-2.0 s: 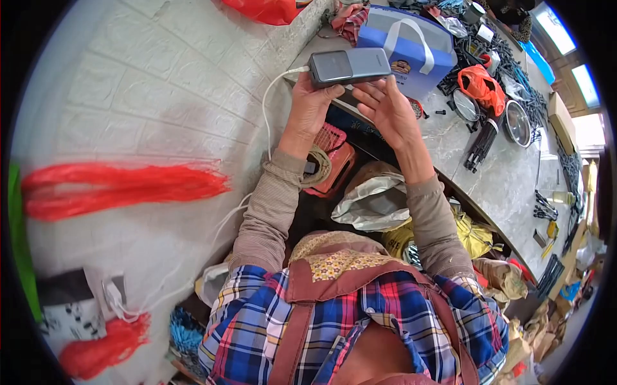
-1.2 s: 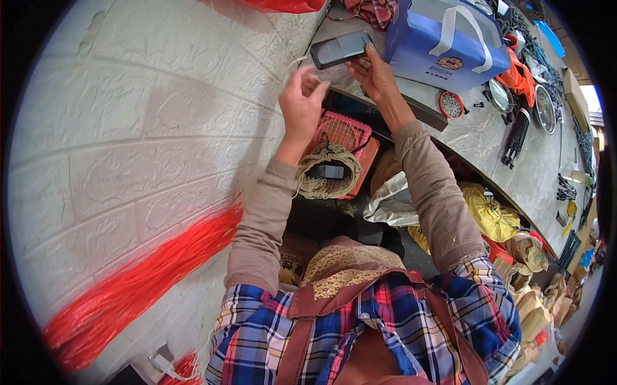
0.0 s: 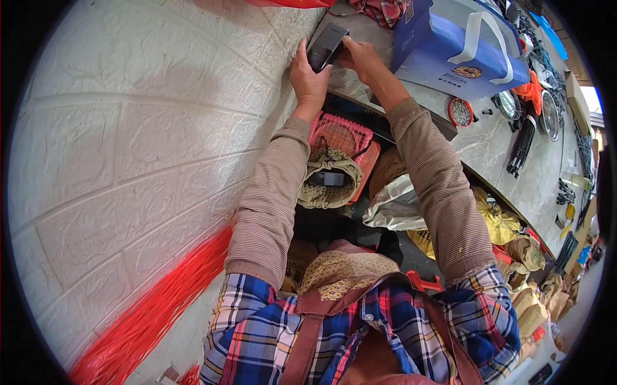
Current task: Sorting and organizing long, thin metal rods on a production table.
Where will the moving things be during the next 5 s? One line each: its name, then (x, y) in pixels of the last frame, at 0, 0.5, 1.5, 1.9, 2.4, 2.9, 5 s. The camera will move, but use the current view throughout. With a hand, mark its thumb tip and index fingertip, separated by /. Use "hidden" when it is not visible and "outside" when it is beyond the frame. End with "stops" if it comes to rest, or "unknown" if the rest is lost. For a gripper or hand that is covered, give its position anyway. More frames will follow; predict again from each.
white charging cable: (285, 135) (285, 135) (285, 135) (285, 135) (270, 247) (270, 244) (281, 140)
left hand: (331, 67)/(304, 38) (332, 64)/(304, 36) (308, 248)/(309, 247) (270, 270)/(264, 270) (268, 290)/(259, 286) (274, 298)/(268, 292) (333, 159)/(342, 135)
right hand: (343, 36)/(337, 45) (339, 39)/(331, 46) (334, 56)/(329, 58) (306, 171)/(305, 174) (289, 187)/(289, 192) (291, 182)/(290, 190) (439, 288)/(436, 288)

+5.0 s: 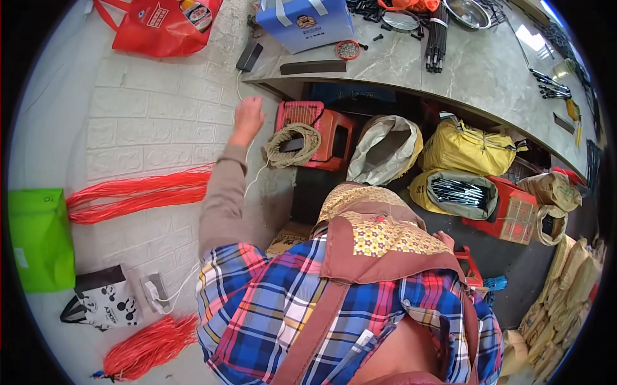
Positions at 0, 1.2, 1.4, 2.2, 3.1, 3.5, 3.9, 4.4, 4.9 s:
gray power bank: (250, 56) (261, 60) (258, 59) (256, 56) (256, 56) (256, 56) (253, 57) (255, 63) (260, 60)
left hand: (267, 117)/(266, 102) (267, 54)/(256, 42) (265, 51)/(252, 44) (317, 120)/(310, 110) (389, 185)/(386, 176) (280, 86)/(267, 84) (263, 70)/(245, 67) (258, 72)/(240, 70) (325, 100)/(314, 93)
right hand: (456, 247)/(454, 248) (389, 244)/(386, 246) (389, 248)/(386, 249) (439, 237)/(441, 241) (488, 282)/(487, 286) (484, 259)/(483, 265) (477, 252)/(476, 259) (467, 250)/(464, 256) (456, 257)/(452, 260)

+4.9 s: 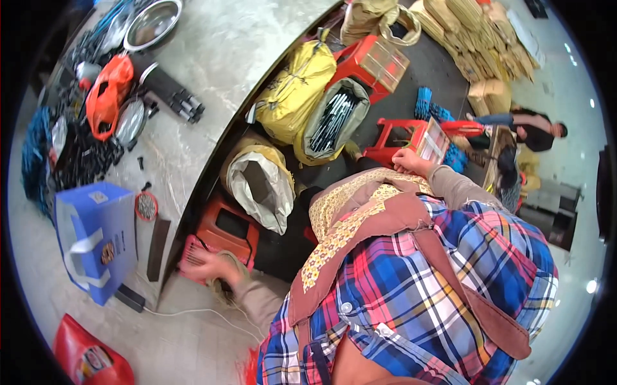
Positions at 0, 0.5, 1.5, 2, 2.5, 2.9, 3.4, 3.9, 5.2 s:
red plastic stool with taped cardboard seat: (376, 65) (376, 65) (376, 65) (376, 65) (376, 65) (376, 65) (373, 58) (364, 74) (368, 71)
left hand: (191, 253)/(181, 261) (286, 105)/(270, 88) (288, 50)/(257, 24) (287, 51)/(262, 25) (283, 52)/(259, 23) (272, 58)/(251, 29) (291, 45)/(278, 20) (347, 52)/(343, 61) (314, 51)/(314, 51)
right hand: (392, 159)/(393, 163) (403, 151)/(401, 153) (415, 119)/(413, 122) (405, 102)/(403, 106) (407, 108)/(405, 111) (397, 93)/(393, 95) (394, 53)/(397, 53) (386, 62)/(390, 64) (397, 65)/(400, 73)

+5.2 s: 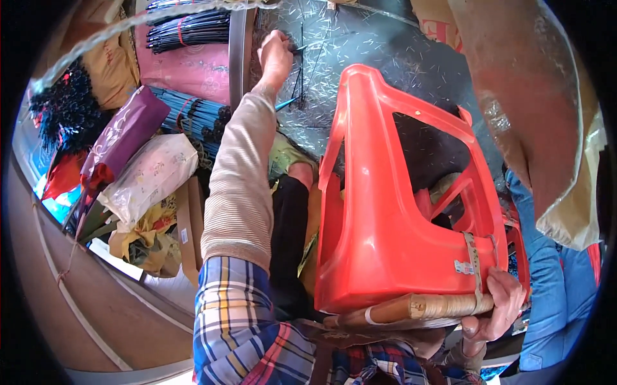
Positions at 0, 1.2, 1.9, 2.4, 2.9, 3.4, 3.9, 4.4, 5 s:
red plastic stool with taped cardboard seat: (405, 221) (397, 238) (398, 255) (392, 241) (395, 225) (392, 240) (397, 255) (402, 249) (392, 270)
small bunch of thin black metal rods: (299, 63) (290, 106) (271, 174) (273, 144) (274, 125) (276, 132) (184, 241) (166, 359) (151, 373)
left hand: (287, 45)/(285, 44) (263, 108)/(263, 104) (259, 217)/(255, 219) (292, 125)/(292, 125) (294, 96)/(294, 93) (273, 109)/(272, 102) (142, 327)/(132, 311) unknown
right hand: (455, 326)/(492, 278) (455, 295)/(490, 267) (465, 272)/(486, 255) (473, 290)/(495, 263) (470, 315)/(496, 273) (468, 276)/(490, 260) (461, 263)/(486, 249) (416, 263)/(440, 179) (418, 265)/(428, 167)

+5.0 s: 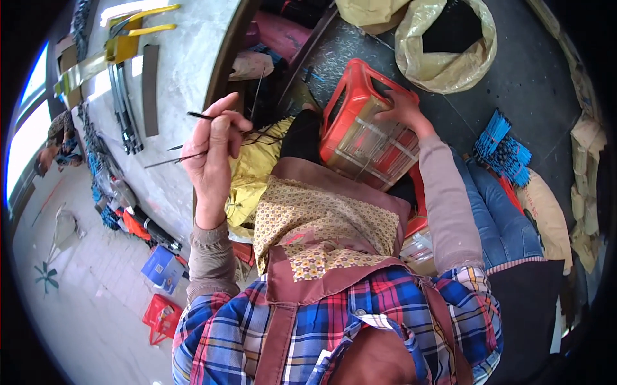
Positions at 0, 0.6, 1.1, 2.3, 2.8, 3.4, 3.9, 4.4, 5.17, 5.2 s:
small bunch of thin black metal rods: (202, 146) (115, 156) (125, 230) (131, 184) (131, 184) (131, 184) (131, 184) (130, 235) (88, 228) (87, 229)
thin black hinged metal rod: hidden (256, 177) (209, 179) outside outside outside outside (62, 120) (58, 274) (58, 275)
left hand: (221, 114)/(234, 97) (62, 202)/(79, 151) (40, 248)/(44, 227) (165, 161)/(163, 154) (179, 163)/(172, 154) (180, 160)/(173, 151) (141, 198)/(137, 202) (121, 263)/(115, 264) (117, 296)/(101, 291) (117, 298)/(100, 292)
right hand: (379, 118)/(385, 88) (314, 180)/(307, 167) (208, 151)/(200, 145) outside outside outside outside unknown

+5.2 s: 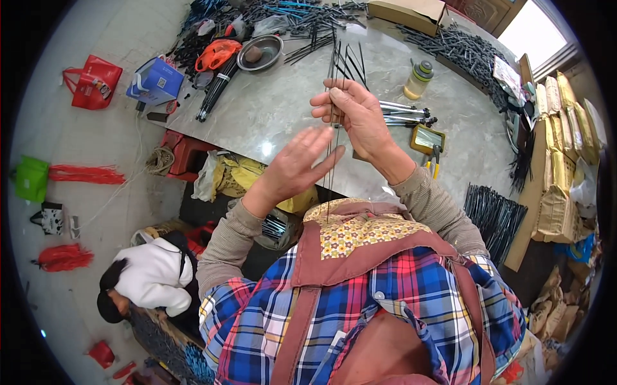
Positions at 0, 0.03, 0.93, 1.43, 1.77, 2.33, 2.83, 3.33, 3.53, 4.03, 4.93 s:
small bunch of thin black metal rods: (335, 91) (336, 91) (358, 97) (357, 111) (352, 118) (345, 114) (300, 81) (313, 48) stops
thin black hinged metal rod: (351, 69) (352, 71) (376, 67) (392, 80) (380, 90) (366, 86) (325, 59) hidden hidden hidden hidden
left hand: (320, 160)/(335, 148) (321, 161)/(337, 150) (342, 138)/(356, 138) (342, 144)/(353, 143) (338, 141)/(347, 142) (334, 139)/(346, 141) (298, 94)/(306, 90) (317, 60)/(318, 59) (326, 60)/(324, 58) (333, 62)/(329, 56) (370, 206)/(387, 203)
right hand: (339, 88)/(326, 86) (341, 87)/(329, 85) (361, 95)/(351, 87) (365, 100)/(361, 104) (360, 113)/(356, 118) (344, 120)/(334, 122) (370, 120)/(362, 119) (408, 175)/(403, 175) (409, 193)/(405, 194) (392, 231)/(387, 233) (327, 256)/(324, 255)

